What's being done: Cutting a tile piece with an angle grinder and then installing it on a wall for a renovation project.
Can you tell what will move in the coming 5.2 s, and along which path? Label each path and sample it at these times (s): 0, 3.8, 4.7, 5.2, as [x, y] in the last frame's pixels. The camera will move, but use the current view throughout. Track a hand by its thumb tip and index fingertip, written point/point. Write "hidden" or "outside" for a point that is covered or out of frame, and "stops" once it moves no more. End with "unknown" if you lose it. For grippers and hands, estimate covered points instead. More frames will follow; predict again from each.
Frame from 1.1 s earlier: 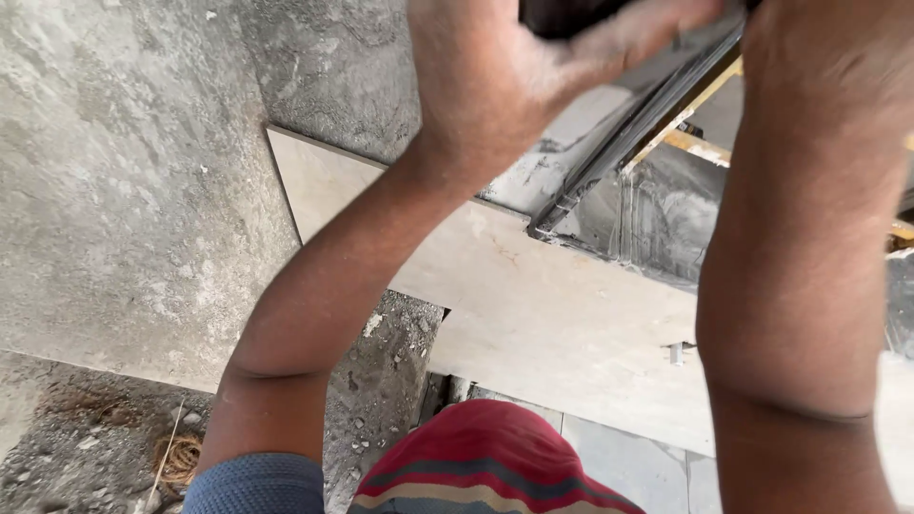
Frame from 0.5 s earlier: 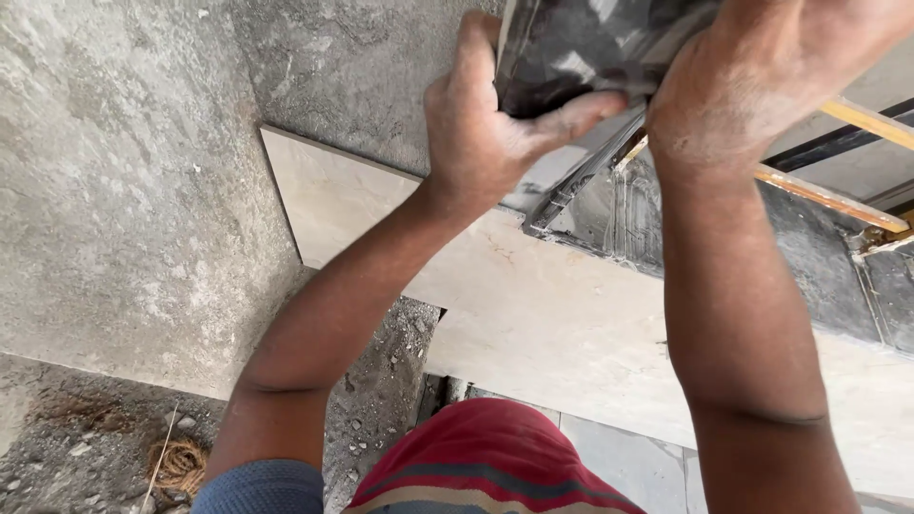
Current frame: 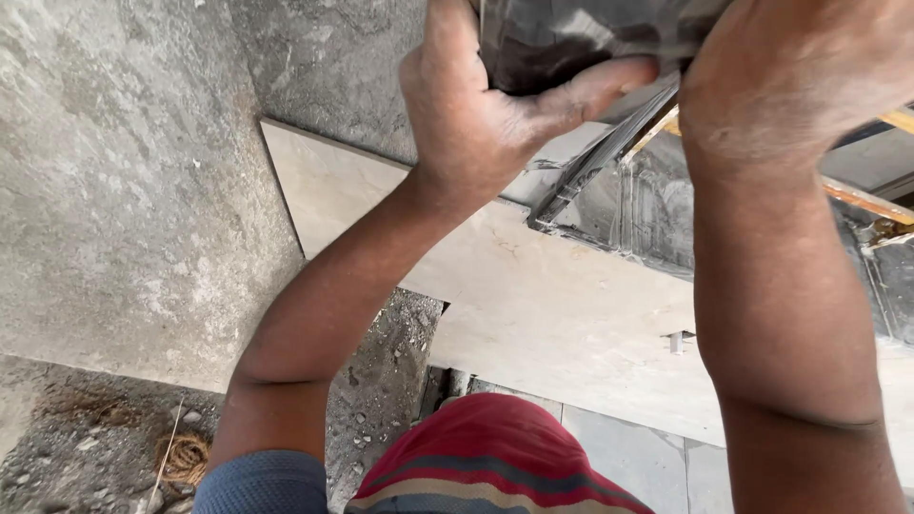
black marbled tile strip: [578, 36] [611, 42] [564, 46] [575, 51]
right hand: outside [816, 3]/[809, 3] [767, 7]/[729, 30] [793, 6]/outside

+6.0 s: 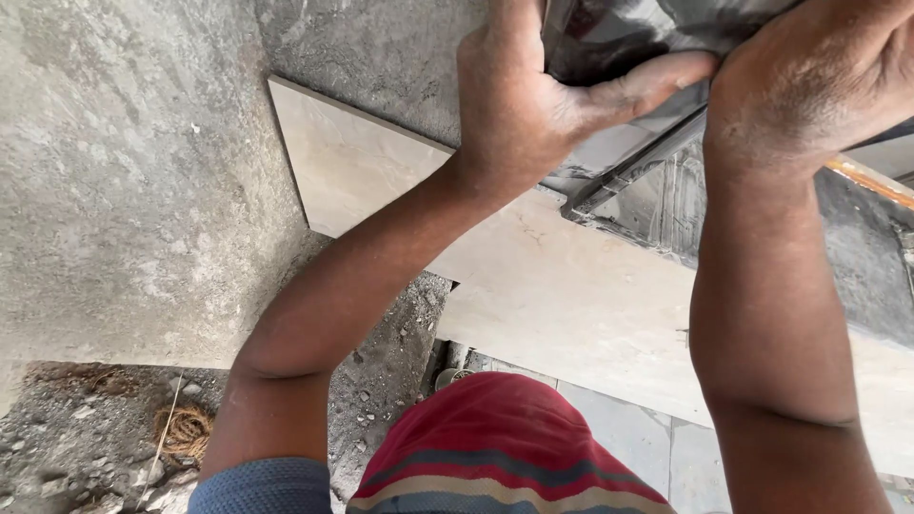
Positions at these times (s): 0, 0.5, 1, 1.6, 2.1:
black marbled tile strip: [643, 29] [662, 31] [746, 47] [713, 36] [688, 28]
right hand: outside [852, 22]/[827, 17] outside unknown

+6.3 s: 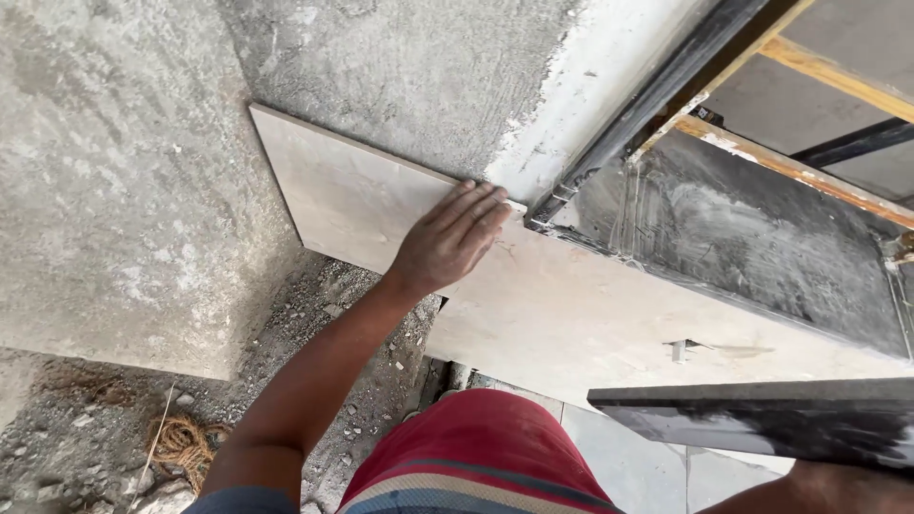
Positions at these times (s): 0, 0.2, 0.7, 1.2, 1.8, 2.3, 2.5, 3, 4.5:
black marbled tile strip: [778, 420] [770, 413] [741, 316] [546, 262] [536, 269] [441, 172] [427, 157] [425, 151] [398, 128]
left hand: [499, 232]/[505, 203] [516, 249]/[528, 218] [605, 388]/[591, 273] [557, 356]/[457, 262] [469, 236]/[511, 240] [367, 126]/[460, 143] [358, 115]/[447, 125] [361, 112]/[440, 109] [350, 106]/[433, 99]
right hand: outside outside/[867, 420] [780, 358]/[772, 329] [557, 292]/[564, 260] [651, 340]/[662, 318] [545, 259]/[561, 271] [536, 243]/[549, 256] [534, 228]/[541, 215] [528, 206]/[548, 221]

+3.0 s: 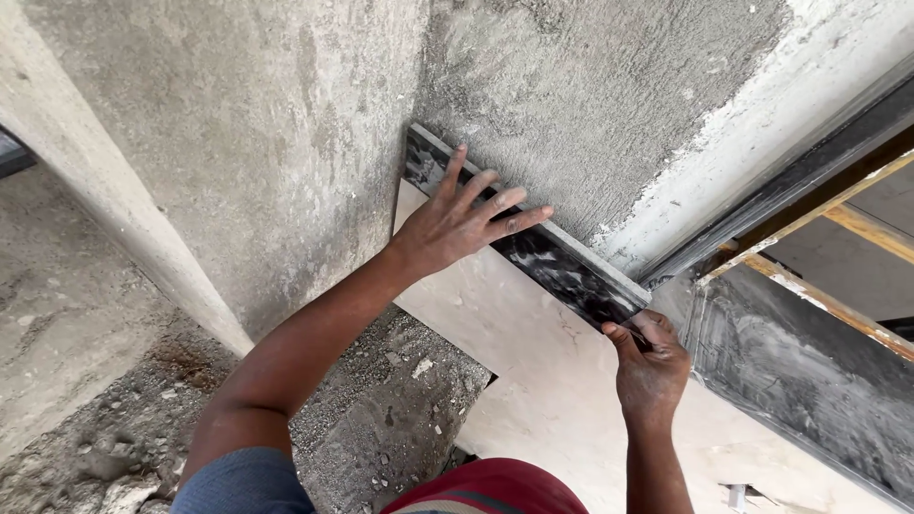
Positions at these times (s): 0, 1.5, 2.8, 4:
black marbled tile strip: [526, 238] [507, 218] stops
right hand: [605, 321]/[613, 312] [601, 303]/[617, 321] [598, 306]/[654, 300] [608, 298]/[657, 285]

